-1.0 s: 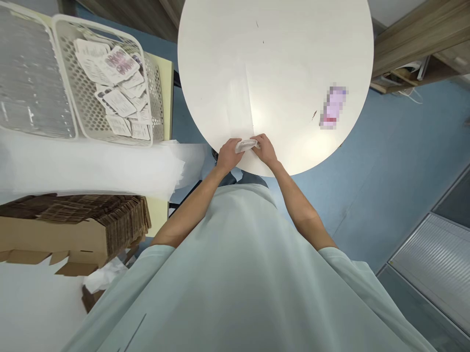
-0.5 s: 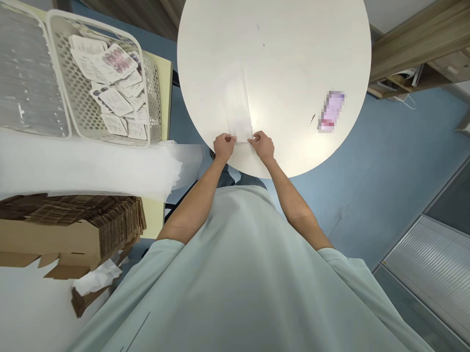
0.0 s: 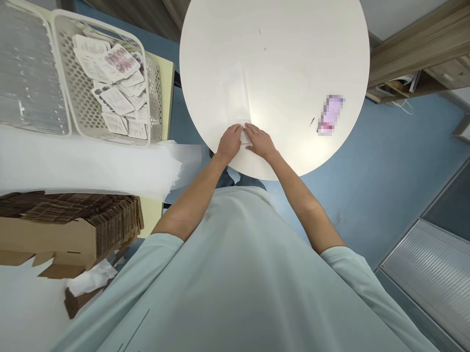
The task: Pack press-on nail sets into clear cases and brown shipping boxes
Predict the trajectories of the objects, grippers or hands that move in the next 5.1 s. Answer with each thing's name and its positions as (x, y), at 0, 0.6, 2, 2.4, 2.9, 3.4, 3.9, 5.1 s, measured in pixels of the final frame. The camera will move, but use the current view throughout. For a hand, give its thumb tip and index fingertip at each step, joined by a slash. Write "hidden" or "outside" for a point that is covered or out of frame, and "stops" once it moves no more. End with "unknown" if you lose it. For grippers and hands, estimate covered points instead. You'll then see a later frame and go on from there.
nail case in white foam wrap: (244, 134) (240, 146) (239, 151) (241, 140) (239, 142) (227, 134) (215, 125) (214, 125)
left hand: (240, 137)/(245, 127) (236, 158)/(237, 147) (238, 162)/(237, 150) (235, 145)/(232, 144) (231, 146)/(224, 144) (225, 143)/(222, 132) (212, 134)/(216, 127) (153, 207)/(155, 192)
right hand: (246, 143)/(241, 129) (244, 156)/(245, 148) (242, 162)/(242, 153) (246, 141)/(248, 140) (244, 147)/(242, 141) (232, 142)/(236, 139) (227, 135)/(226, 131) (212, 171)/(213, 163)

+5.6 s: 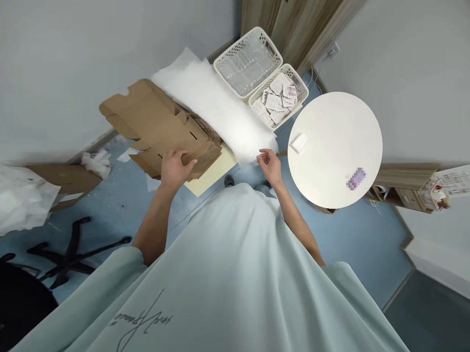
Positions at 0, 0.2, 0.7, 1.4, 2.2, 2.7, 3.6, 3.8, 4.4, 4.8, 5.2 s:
brown folding shipping box: (156, 125) (150, 128) (139, 127) (139, 129) (362, 153) (345, 167) (333, 163) (335, 163) (335, 166) stops
left hand: (197, 158)/(191, 155) (193, 157)/(192, 157) (190, 155)/(196, 157) (167, 159)/(178, 143) (307, 168)/(319, 171) (308, 178)/(313, 180) (299, 174)/(301, 172) (300, 173)/(302, 174) (302, 168)/(306, 162) (303, 165)/(306, 159) (304, 166)/(302, 165)
right hand: (258, 156)/(259, 152) (242, 151)/(242, 148) (203, 159)/(199, 158) (196, 145)/(200, 148) (350, 178)/(344, 180) (334, 186)/(331, 189) (320, 167)/(323, 163) (318, 168)/(324, 162) (310, 181)/(324, 167) stops

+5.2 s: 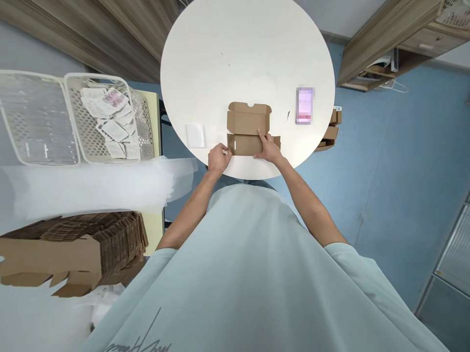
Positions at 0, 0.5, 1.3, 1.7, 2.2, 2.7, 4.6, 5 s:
nail case in white foam wrap: (196, 136) (196, 136) (196, 136) (196, 136) (196, 136) (196, 136) (245, 143) (247, 142)
left hand: (228, 152)/(228, 151) (234, 150)/(234, 150) (233, 151)/(233, 151) (233, 151)/(233, 152) (233, 152)/(234, 152) (234, 152)/(235, 153) (246, 145)/(236, 145) (242, 147)/(240, 140)
right hand: (252, 159)/(257, 128) (253, 161)/(257, 128) (276, 149)/(275, 152) (260, 147)/(262, 149) (266, 148)/(263, 151) (266, 148)/(264, 149) (250, 146)/(256, 145) (254, 146)/(254, 142)

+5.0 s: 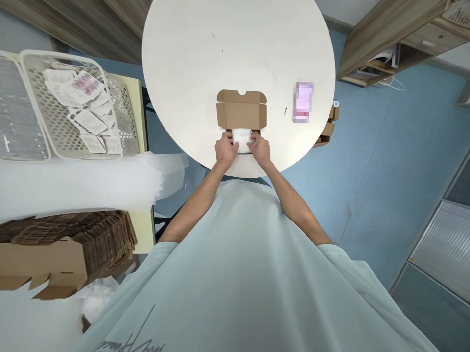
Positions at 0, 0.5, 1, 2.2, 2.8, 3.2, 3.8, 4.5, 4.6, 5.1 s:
brown folding shipping box: (242, 119) (245, 121) (245, 123) (246, 142) (248, 142) (248, 144) (247, 147) (245, 142) (245, 141) (248, 150)
left hand: (236, 144)/(234, 137) (236, 138)/(235, 136) (235, 110)/(221, 98) (233, 146)/(231, 130) (234, 155)/(232, 136) (229, 158)/(234, 154) unknown
right hand: (249, 143)/(248, 139) (250, 137)/(252, 140) (260, 113)/(264, 112) (260, 146)/(261, 133) (261, 156)/(262, 140) (263, 160)/(260, 153) (261, 163)/(260, 158) (259, 155)/(258, 148) (258, 152)/(257, 148) (264, 148)/(262, 148)

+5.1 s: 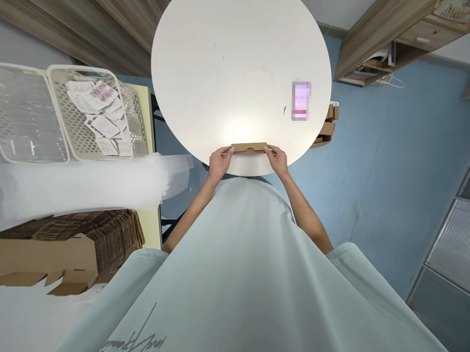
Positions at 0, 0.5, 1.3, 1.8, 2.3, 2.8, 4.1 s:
brown folding shipping box: (249, 148) (249, 146) (247, 150) (246, 155) (256, 152) (269, 170) (372, 169)
left hand: (232, 147)/(233, 149) (234, 149)/(232, 143) (233, 152)/(231, 145) (236, 162)/(231, 158) (243, 156)/(236, 154) (256, 185)/(246, 173) (365, 176)/(347, 170)
right hand: (264, 145)/(263, 146) (262, 146)/(262, 140) (260, 151)/(262, 145) (259, 163)/(260, 162) (269, 160)/(271, 160) (289, 182)/(288, 175) (392, 178)/(377, 177)

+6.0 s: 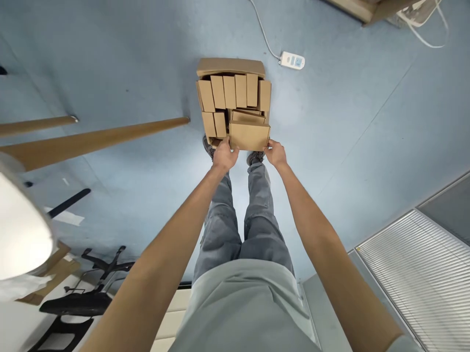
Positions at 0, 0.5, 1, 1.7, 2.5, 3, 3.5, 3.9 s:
brown folding shipping box: (249, 137) (246, 127) (235, 126) (233, 126) (230, 126) (229, 126) (239, 132) (228, 126)
stack of closed brown boxes: (248, 117) (248, 117) (248, 117) (248, 125) (246, 126) (248, 122) (257, 127) (248, 125)
left hand: (240, 147)/(237, 139) (236, 141)/(233, 126) (235, 144)/(227, 126) (243, 134)/(227, 121) (241, 137)/(223, 124) (238, 135)/(224, 123) (239, 137)/(236, 127) (226, 127)/(223, 125)
right hand: (263, 149)/(260, 145) (259, 135)/(260, 133) unknown

